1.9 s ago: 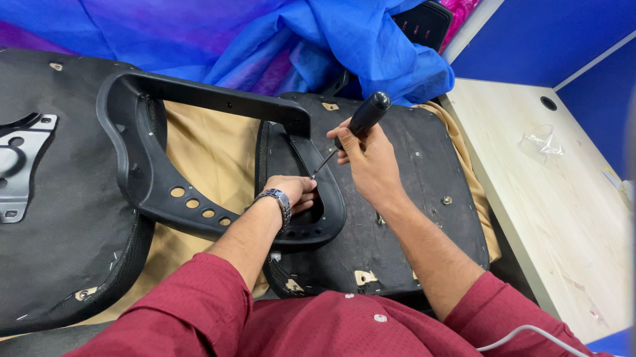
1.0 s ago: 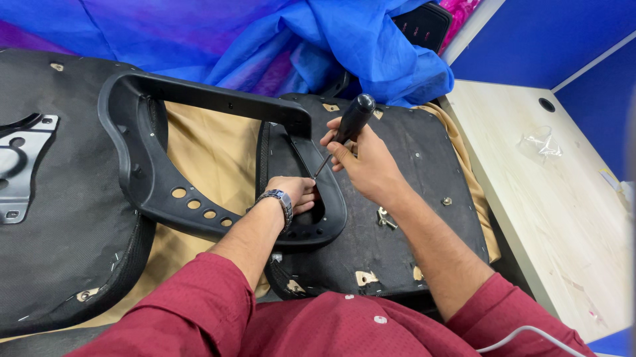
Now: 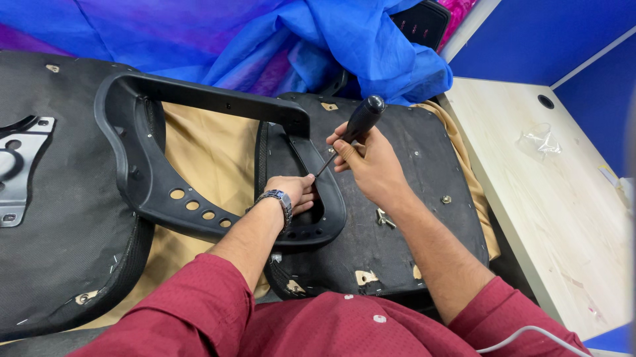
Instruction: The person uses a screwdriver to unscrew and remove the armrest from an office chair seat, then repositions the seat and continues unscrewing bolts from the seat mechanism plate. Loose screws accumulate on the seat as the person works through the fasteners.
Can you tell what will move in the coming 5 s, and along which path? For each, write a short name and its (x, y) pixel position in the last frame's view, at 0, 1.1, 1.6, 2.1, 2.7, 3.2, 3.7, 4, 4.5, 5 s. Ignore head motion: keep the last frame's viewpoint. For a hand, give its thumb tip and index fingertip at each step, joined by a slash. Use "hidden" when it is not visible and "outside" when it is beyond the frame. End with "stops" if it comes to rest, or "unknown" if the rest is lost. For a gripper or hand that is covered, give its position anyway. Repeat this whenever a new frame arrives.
black-handled screwdriver: (354, 129) (358, 130) (357, 130) (361, 131) (341, 126) (338, 129) (341, 130) (347, 130) (334, 119) (327, 128)
right hand: (336, 143)/(337, 135) (339, 142)/(341, 135) (338, 143)/(340, 134) (343, 141)/(346, 134) (329, 148)/(335, 128) (323, 152)/(330, 132) (323, 149)/(326, 126) (321, 148)/(332, 139) (319, 143)/(322, 120) (313, 152)/(312, 139)

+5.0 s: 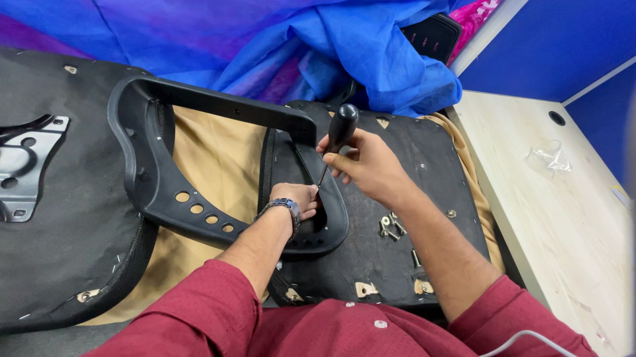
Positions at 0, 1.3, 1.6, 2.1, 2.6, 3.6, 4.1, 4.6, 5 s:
black-handled screwdriver: (337, 138) (347, 138) (347, 137) (354, 141) (345, 143) (353, 138) (343, 139) (330, 134) (331, 132)
right hand: (322, 161)/(322, 148) (321, 157)/(338, 141) (325, 158)/(340, 142) (325, 159)/(334, 151) (326, 165)/(328, 157) (331, 160)/(332, 152) (324, 162)/(337, 152) (309, 155)/(322, 134) (313, 152)/(329, 132)

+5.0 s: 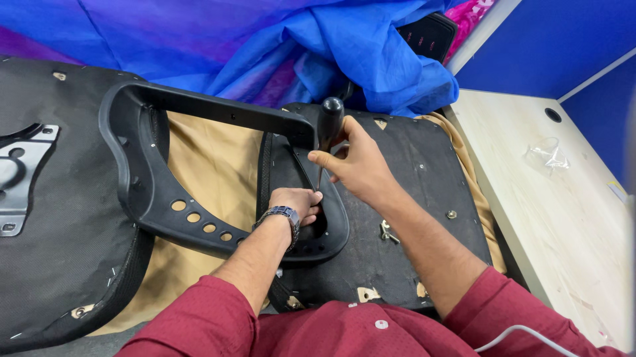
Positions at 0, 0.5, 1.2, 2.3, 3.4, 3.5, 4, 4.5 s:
black-handled screwdriver: (327, 134) (330, 142) (351, 146) (350, 130) (330, 134) (330, 132) (354, 132) (336, 136)
right hand: (309, 155)/(325, 134) (313, 167)/(318, 151) (333, 169)/(329, 160) (333, 144)/(334, 139) (321, 161)/(314, 151) (321, 159)/(315, 148) (329, 145)/(343, 138) (326, 161)/(319, 151)

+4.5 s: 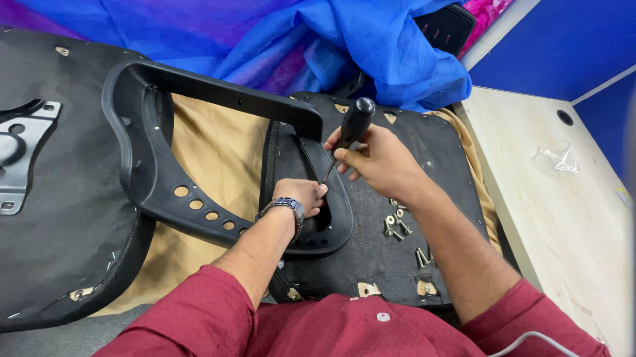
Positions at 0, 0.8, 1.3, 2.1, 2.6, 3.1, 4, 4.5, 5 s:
black-handled screwdriver: (350, 131) (343, 125) (387, 157) (375, 173) (398, 173) (402, 189) (392, 190) stops
black plastic loop armrest: (168, 191) (169, 190) (167, 185) (216, 151) (266, 130) (268, 131) (257, 139) stops
left hand: (325, 185)/(323, 186) (324, 185)/(321, 187) (340, 177)/(323, 190) (333, 252)/(315, 211) (302, 268)/(304, 230) (336, 229)/(340, 222) (328, 230)/(336, 226) (331, 229)/(336, 227) (337, 229)/(332, 227)
right hand: (338, 156)/(331, 145) (327, 146)/(331, 137) (373, 167)/(371, 161) (366, 141)/(356, 161) (375, 167)/(371, 171) (381, 182)/(378, 176) (371, 177)/(365, 185) stops

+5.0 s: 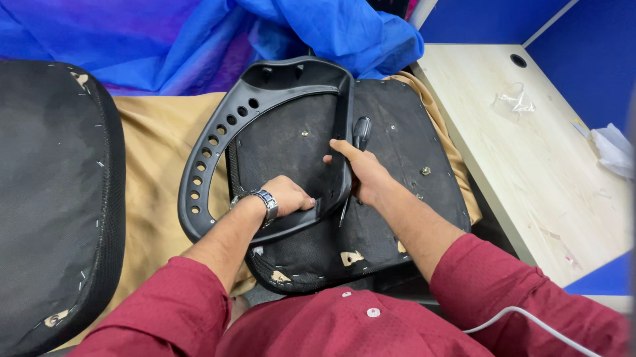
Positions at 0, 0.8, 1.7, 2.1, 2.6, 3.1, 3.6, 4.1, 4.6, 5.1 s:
black-handled screwdriver: (357, 154) (376, 163) (398, 183) (373, 167) (380, 153) (319, 175) (318, 157) (328, 151) (381, 130) (379, 132)
black plastic loop armrest: (213, 127) (212, 128) (209, 128) (201, 138) (202, 137) (201, 140) (203, 144) (199, 139) (209, 128) (209, 131)
small metal screw: hidden hidden hidden hidden hidden hidden hidden (312, 169) (315, 190) (315, 186)
left hand: (314, 203)/(310, 202) (314, 200)/(309, 200) (314, 199)/(307, 199) (314, 198)/(306, 200) (304, 205)/(307, 198) (311, 208)/(313, 201) (315, 185)/(311, 173) (311, 172)/(308, 167) (311, 193)/(314, 188) (310, 190)/(315, 187)
right hand: (334, 143)/(333, 152) (360, 152)/(368, 158) (382, 180)/(381, 179) (361, 171)/(361, 167) (360, 154)/(361, 158) (319, 196)/(323, 178) (314, 180)/(316, 179) (315, 169)/(317, 172) (383, 116)/(371, 126) (381, 118)/(369, 129)

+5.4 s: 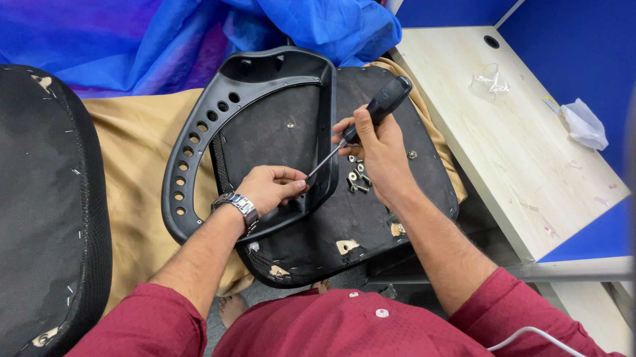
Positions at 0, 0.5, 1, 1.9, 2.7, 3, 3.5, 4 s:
black-handled screwdriver: (368, 119) (351, 130) (346, 132) (345, 133) (347, 148) (342, 155) (351, 154) (344, 147)
black plastic loop armrest: (194, 126) (183, 132) (185, 131) (187, 133) (186, 133) (182, 135) (189, 127) (193, 119)
left hand: (305, 185)/(307, 182) (303, 196)/(303, 189) (300, 193)/(303, 188) (300, 194)/(302, 187) (303, 209)/(294, 193) (298, 204)/(294, 197) (298, 201)/(295, 195) (302, 196)/(306, 181)
right hand: (362, 108)/(354, 115) (342, 125)/(340, 128) (335, 130)/(333, 131) (332, 139)/(332, 130) (332, 161)/(332, 145) (324, 174)/(325, 162) (328, 173)/(331, 163) (323, 163)/(335, 153)

